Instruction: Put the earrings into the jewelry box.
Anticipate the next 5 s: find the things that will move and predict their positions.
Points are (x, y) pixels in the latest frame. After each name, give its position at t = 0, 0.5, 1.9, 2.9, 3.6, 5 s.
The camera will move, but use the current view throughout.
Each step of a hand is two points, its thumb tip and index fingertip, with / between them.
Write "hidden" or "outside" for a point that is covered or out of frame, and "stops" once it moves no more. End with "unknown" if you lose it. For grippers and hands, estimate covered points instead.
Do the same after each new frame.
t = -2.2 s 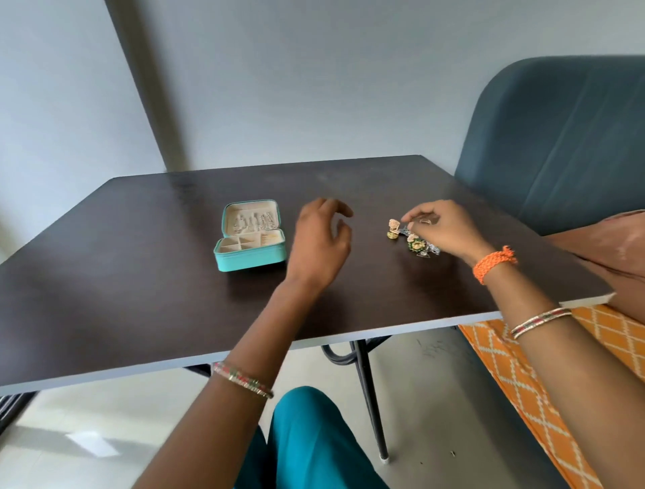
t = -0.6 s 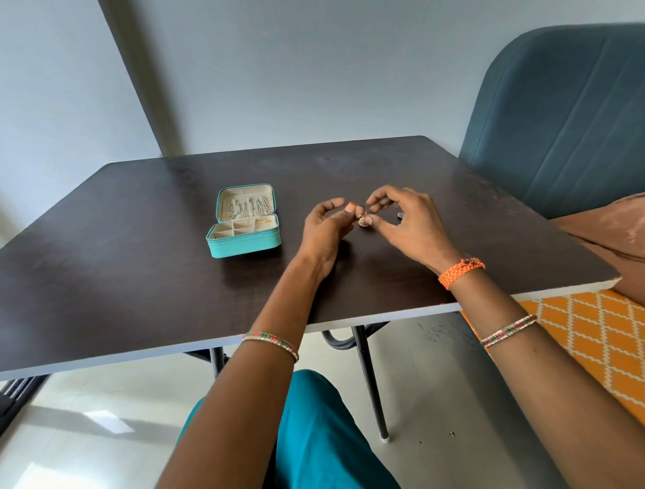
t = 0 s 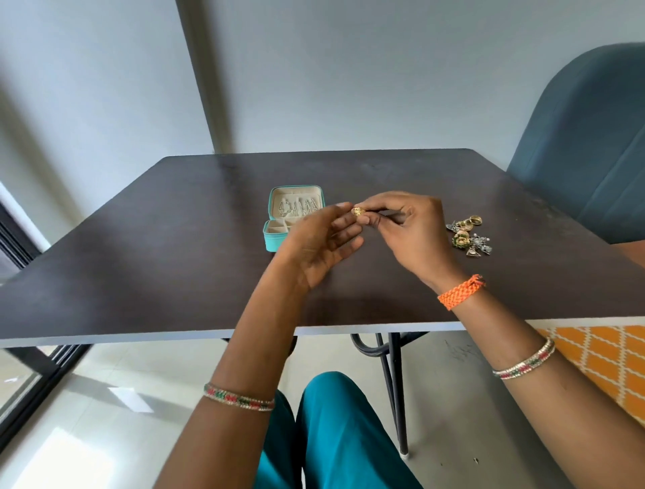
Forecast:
small gold ring: (358, 212) (319, 214) (311, 230) (318, 229) stops
left hand: (347, 208)/(353, 207) (270, 228)/(263, 211) (267, 237)/(271, 216) (278, 229)/(282, 225) (423, 226)/(428, 213) (371, 220)/(378, 215)
right hand: (361, 214)/(358, 205) (324, 215)/(324, 210) (315, 229)/(317, 227) (377, 211)/(378, 204) (479, 213)/(479, 207) (381, 238)/(384, 217)

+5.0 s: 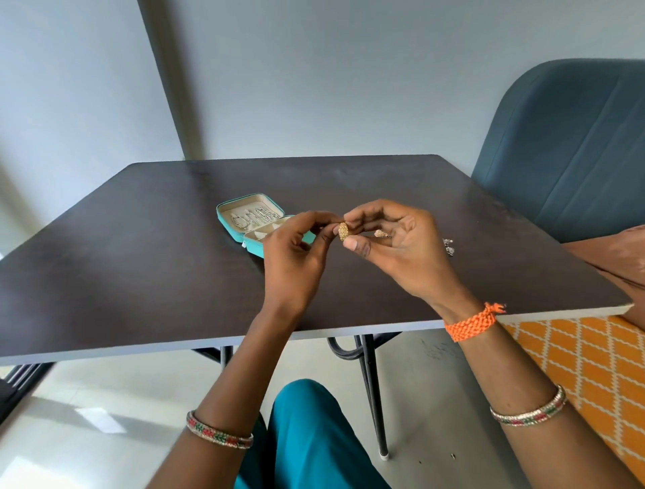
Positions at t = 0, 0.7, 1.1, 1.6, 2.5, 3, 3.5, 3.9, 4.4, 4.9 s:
turquoise jewelry box: (256, 225) (270, 228) (273, 238) (270, 243) (264, 243) (261, 244) (265, 240) (278, 235) stops
small gold ring: (343, 231) (319, 223) (298, 232) (288, 247) (289, 249) (288, 250) (290, 240) stops
green and gold earring: (425, 243) (425, 243) (425, 243) (425, 243) (425, 243) (425, 243) (425, 243) (425, 243) (419, 249) (413, 256)
left hand: (335, 226)/(341, 221) (285, 239)/(273, 229) (261, 268)/(265, 265) (263, 277)/(264, 278) (265, 275)/(260, 282) (265, 275)/(259, 283) (270, 265)/(260, 267) (285, 242)/(279, 234) (417, 240)/(416, 228) (409, 240)/(408, 233)
right hand: (345, 244)/(346, 223) (322, 229)/(323, 217) (301, 236)/(297, 225) (291, 247)/(288, 236) (293, 246)/(286, 244) (305, 242)/(291, 246) (336, 229)/(319, 221) (436, 211)/(422, 205) (442, 236)/(428, 220) (446, 234)/(437, 226)

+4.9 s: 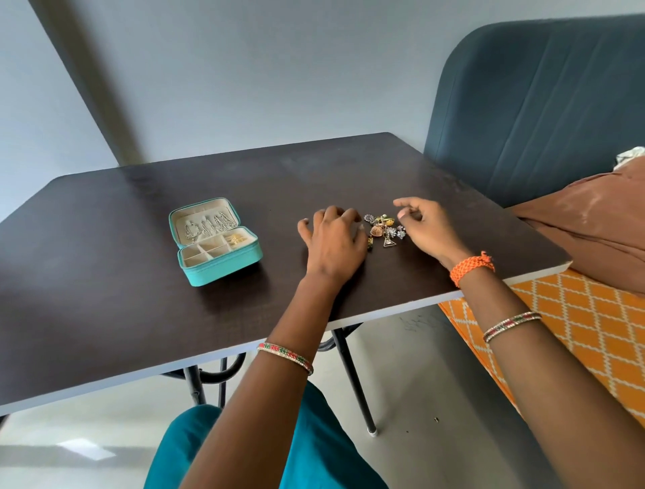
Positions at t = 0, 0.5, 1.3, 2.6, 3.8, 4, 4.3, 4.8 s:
small gold ring: hidden hidden hidden (245, 226) (240, 259) stops
green and gold earring: (368, 241) hidden hidden (343, 243) stops
left hand: (361, 225)/(361, 218) (357, 232)/(360, 230) (348, 232)/(366, 213) (193, 251)/(191, 225) (205, 274)/(212, 249) (204, 266)/(211, 248) (207, 269)/(207, 245) (206, 271)/(208, 246)
right hand: (399, 214)/(390, 207) (382, 224)/(381, 219) (383, 225)/(381, 229) (253, 222)/(250, 223) (253, 253)/(255, 258) (252, 256)/(252, 260) (262, 253)/(244, 254) (270, 252)/(246, 253)

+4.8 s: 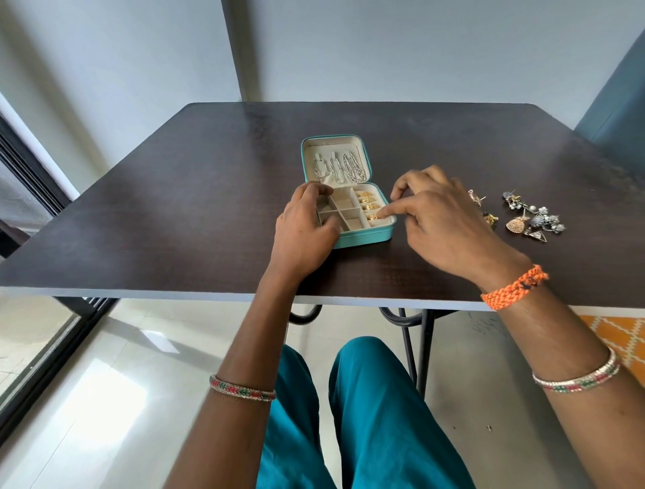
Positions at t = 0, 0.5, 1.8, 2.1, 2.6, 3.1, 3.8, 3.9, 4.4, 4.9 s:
green and gold earring: (490, 219) (490, 219) (490, 219) (490, 219) (490, 219) (485, 216) (488, 196) (504, 199) (507, 198) (468, 186)
left hand: (333, 217)/(335, 192) (323, 215)/(313, 196) (323, 210)/(326, 205) (326, 211)/(324, 205) (469, 208)/(468, 184) (483, 217)/(475, 214) (486, 194)/(485, 201) (497, 200)/(501, 203) (502, 198)/(506, 202) (467, 182)/(463, 188)
right hand: (405, 212)/(377, 207) (343, 188)/(321, 185) (384, 196)/(367, 192) (496, 197)/(473, 189) (533, 224)/(541, 207) (499, 226)/(497, 205) (560, 189)/(548, 181) (518, 197)/(511, 193) (507, 204)/(504, 181) (516, 190)/(497, 190)

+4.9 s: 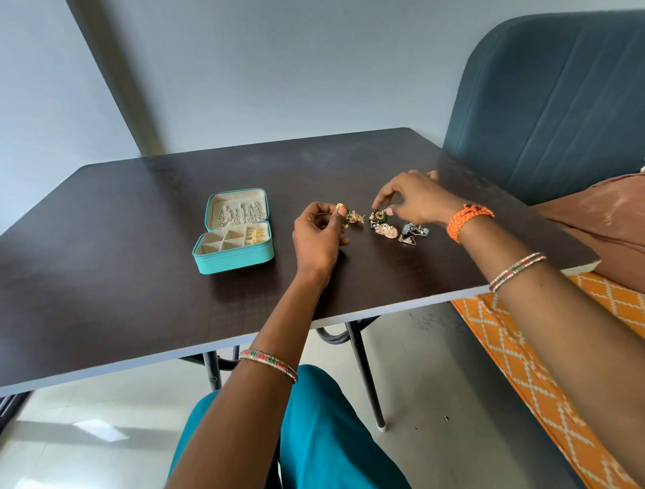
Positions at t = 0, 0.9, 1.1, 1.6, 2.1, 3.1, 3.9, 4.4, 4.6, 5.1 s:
green and gold earring: (341, 211) (350, 213) (340, 209) (303, 237) (305, 253) (292, 236) (284, 228) stops
green and gold earring: (378, 217) (367, 208) (362, 210) (322, 240) (314, 255) (302, 235) (303, 227) stops
left hand: (341, 206)/(340, 212) (347, 209)/(347, 210) (337, 205)/(336, 208) (298, 233)/(301, 234) (298, 249)/(302, 249) (287, 228)/(284, 234) (267, 215)/(276, 214) (332, 226)/(333, 216) (352, 222)/(350, 199) (365, 207)/(359, 212)
right hand: (387, 205)/(374, 207) (368, 212)/(372, 202) (361, 210)/(355, 200) (326, 234)/(324, 225) (319, 250)/(310, 236) (305, 226)/(300, 221) (345, 194)/(330, 192) (413, 197)/(399, 198) (426, 199)/(410, 198) (387, 219)/(381, 215)

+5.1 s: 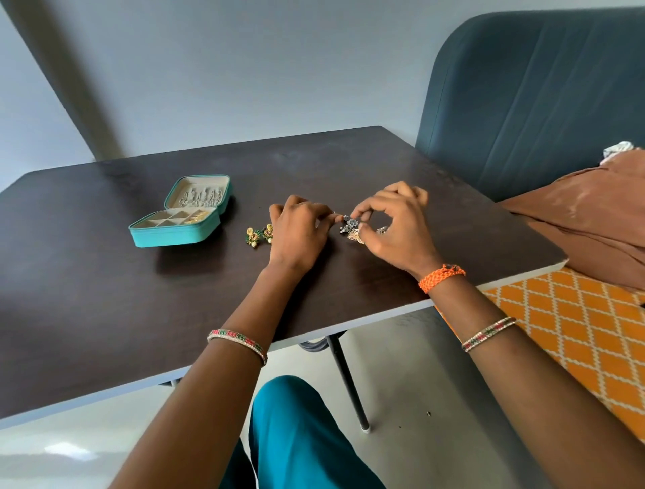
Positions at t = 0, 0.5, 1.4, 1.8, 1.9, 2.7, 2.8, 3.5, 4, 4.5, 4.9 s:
rose-gold bell earring: (336, 218) (316, 212) (289, 213) (298, 204) (298, 200) (307, 213) stops
rose-gold bell earring: (356, 236) (353, 236) (334, 216) (316, 197) (316, 193) (317, 208) stops
silver triangular earring: hidden hidden hidden hidden hidden hidden hidden (394, 235) (394, 235) (390, 232) (386, 201)
left hand: (336, 211)/(330, 217) (319, 201)/(318, 222) (285, 208)/(293, 215) (294, 195)/(293, 204) (294, 194)/(291, 200) (298, 210)/(289, 206) (298, 208)/(289, 206) (337, 223)/(335, 230) (364, 233)/(366, 237) (362, 227)/(362, 233) (344, 219)/(347, 229)
right hand: (359, 224)/(352, 220) (358, 230)/(360, 228) (338, 206)/(345, 195) (324, 187)/(325, 172) (322, 184)/(322, 168) (316, 206)/(315, 198) (315, 206)/(314, 196) (409, 206)/(387, 205) (400, 223)/(402, 229) (384, 222)/(392, 228) (397, 198)/(395, 195)

